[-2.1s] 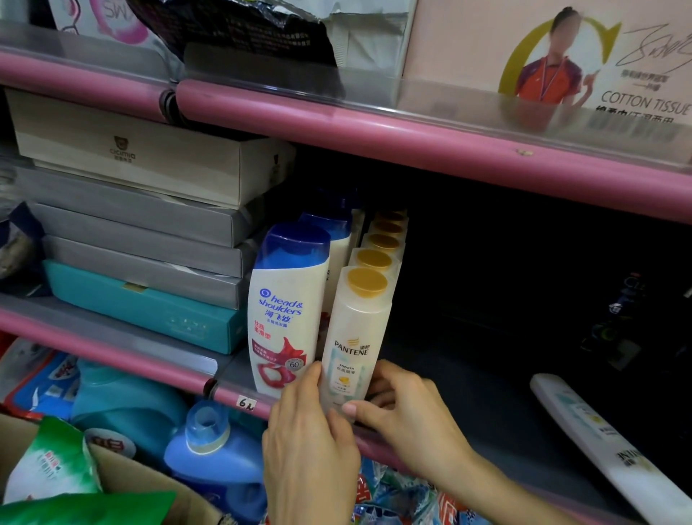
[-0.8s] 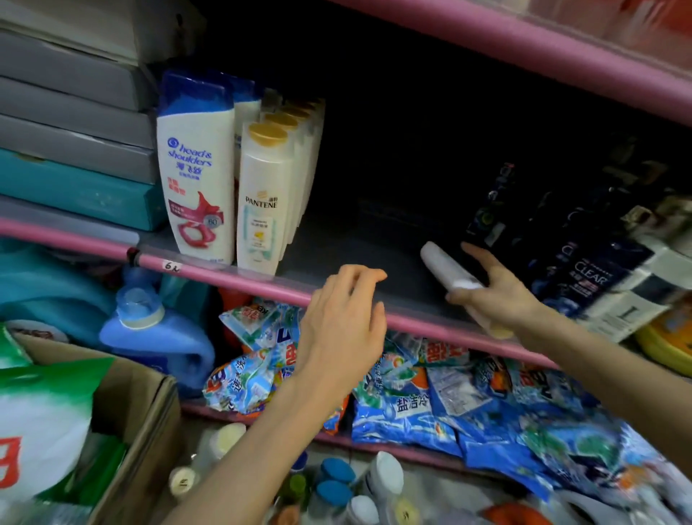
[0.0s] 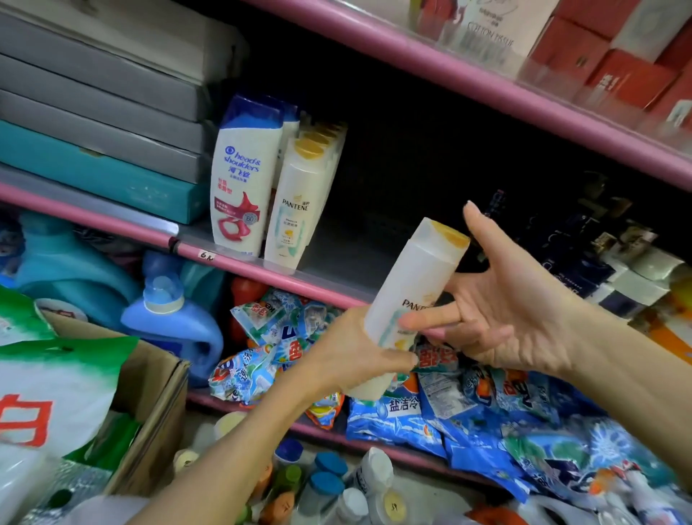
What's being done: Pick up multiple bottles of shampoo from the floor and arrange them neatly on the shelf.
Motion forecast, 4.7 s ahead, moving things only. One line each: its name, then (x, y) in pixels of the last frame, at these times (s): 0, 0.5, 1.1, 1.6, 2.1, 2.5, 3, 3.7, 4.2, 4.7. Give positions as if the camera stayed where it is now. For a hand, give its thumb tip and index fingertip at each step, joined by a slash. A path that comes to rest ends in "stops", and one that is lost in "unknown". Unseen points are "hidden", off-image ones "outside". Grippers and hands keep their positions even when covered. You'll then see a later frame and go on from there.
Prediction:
small white Pantene bottle with teal label: (409, 308) (390, 313) (377, 215) (342, 222) (340, 222) (343, 222) stops
small white Pantene bottle with yellow label: (187, 463) (187, 463) (187, 463) (187, 463) (187, 463) (187, 463) (187, 463) (187, 463) (194, 474) (185, 478)
left hand: (415, 362)/(410, 335) (413, 370)/(416, 346) (344, 277)/(325, 257) (304, 256)/(268, 217) (304, 257)/(266, 217) (291, 252)/(269, 217) (274, 334)/(279, 329) (221, 497)/(220, 459) (183, 477)/(191, 443) (176, 479)/(170, 450)
right hand: (459, 211)/(386, 286) (437, 225)/(376, 297) (358, 232)/(367, 212) (328, 243)/(334, 222) (319, 262)/(321, 238) (319, 261)/(322, 239) (339, 327)/(344, 309) (267, 499)/(269, 485) (234, 451)/(242, 404) (354, 488)/(357, 468)

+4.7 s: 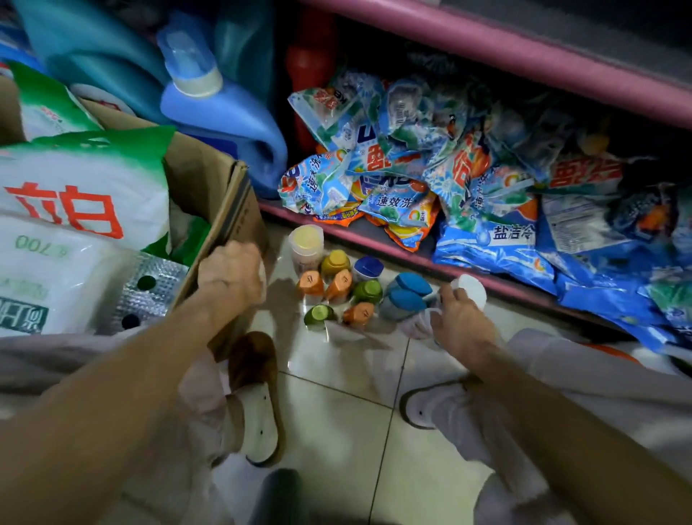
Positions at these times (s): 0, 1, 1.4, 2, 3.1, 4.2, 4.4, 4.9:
small white Pantene bottle with yellow label: (259, 281) (236, 173) (208, 46) outside hidden hidden hidden outside
large white Pantene bottle with gold cap: (307, 248) (342, 240) (374, 232) outside outside stops

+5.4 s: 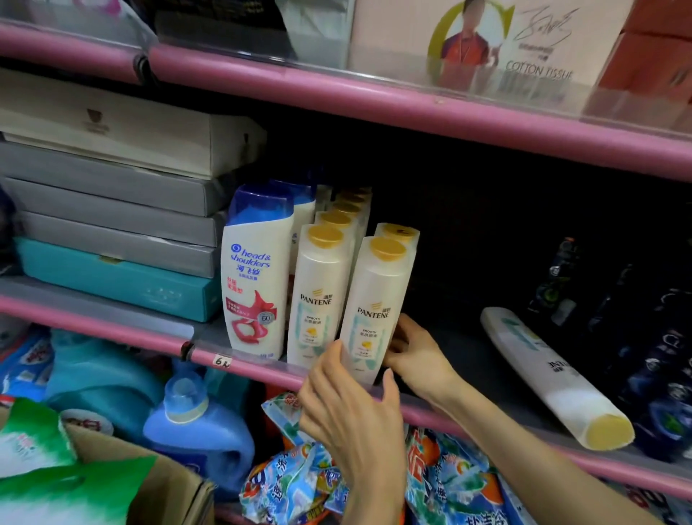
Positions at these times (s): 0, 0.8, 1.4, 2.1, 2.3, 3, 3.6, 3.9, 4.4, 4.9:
large white Pantene bottle with gold cap: (554, 376) (554, 376) (554, 376) (553, 377) (610, 421) outside outside outside (527, 310) (474, 310)
left hand: (402, 384)/(346, 349) (387, 378)/(342, 349) (394, 377)/(345, 336) (534, 465)/(536, 406) (539, 475)/(515, 378) outside/(551, 515) outside/(568, 517) (539, 519)/(519, 462) (395, 381)/(376, 362) (390, 376)/(336, 345)
right hand: (366, 351)/(369, 323) (364, 350)/(361, 319) (365, 352)/(363, 325) (538, 408)/(535, 338) (572, 377)/(549, 347) (638, 355)/(533, 416) (570, 349)/(497, 399) (469, 453)/(456, 425) (491, 309)/(510, 282) (436, 365)/(454, 332)

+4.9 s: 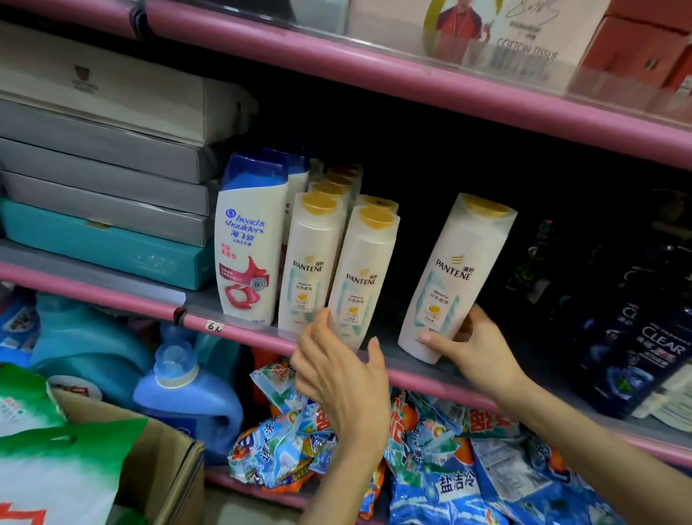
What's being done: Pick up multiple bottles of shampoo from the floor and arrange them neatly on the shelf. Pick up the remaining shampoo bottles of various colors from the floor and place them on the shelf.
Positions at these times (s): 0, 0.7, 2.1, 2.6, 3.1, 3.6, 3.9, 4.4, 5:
large white Pantene bottle with gold cap: (456, 278) (403, 231) (384, 197) (384, 189) stops
left hand: (376, 342)/(326, 312) (381, 353)/(336, 320) (379, 349)/(336, 319) (373, 340)/(328, 317) (353, 425)/(342, 407) outside outside outside outside
right hand: (418, 333)/(437, 304) (368, 303)/(377, 278) (352, 309)/(356, 276) (356, 311)/(360, 278) (397, 365)/(411, 328) outside outside outside outside

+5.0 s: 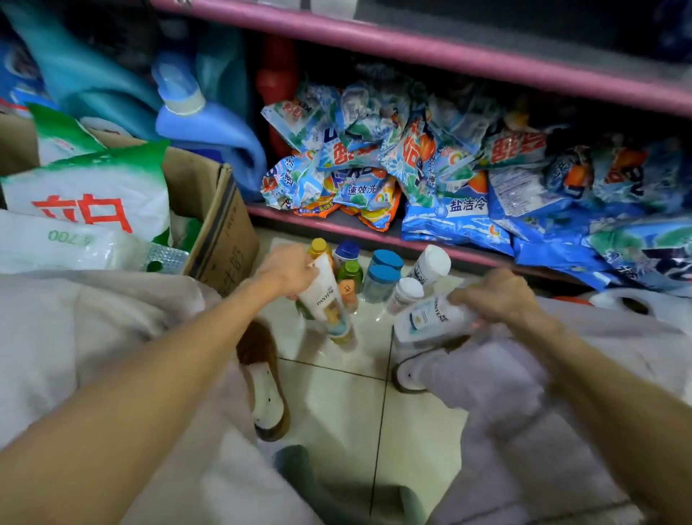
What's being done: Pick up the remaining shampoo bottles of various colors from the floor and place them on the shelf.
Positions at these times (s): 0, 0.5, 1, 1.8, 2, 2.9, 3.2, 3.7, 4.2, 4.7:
white Pantene conditioner tube with gold cap: (328, 300) (328, 100) (362, 37) (390, 61) (395, 83) outside outside outside outside outside
large white Pantene bottle with marked gold cap: (438, 318) (633, 65) outside outside stops
left hand: (317, 268)/(313, 273) (259, 94)/(271, 95) (276, 56)/(295, 58) (295, 32)/(317, 44) (302, 24)/(325, 39) outside outside outside stops
right hand: (447, 292)/(469, 298) outside outside/(604, 19) (438, 54)/(424, 100) (414, 85)/(395, 125) outside outside outside outside outside

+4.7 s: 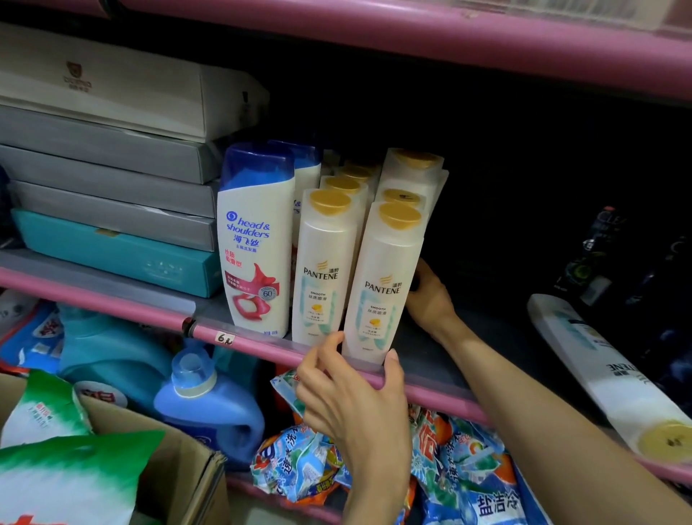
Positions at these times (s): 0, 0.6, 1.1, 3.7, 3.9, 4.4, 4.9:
large white Pantene bottle with marked gold cap: (613, 373) (613, 373) (613, 373) (535, 433) (528, 486) (486, 498) outside
left hand: (394, 353)/(339, 337) (393, 353)/(341, 337) (393, 352)/(340, 335) outside/(523, 506) outside outside outside
right hand: (387, 282)/(399, 259) (387, 284)/(397, 264) (387, 284)/(396, 263) (588, 302)/(588, 424) (680, 328)/(529, 386) (551, 316)/(499, 391) (599, 352)/(513, 357)

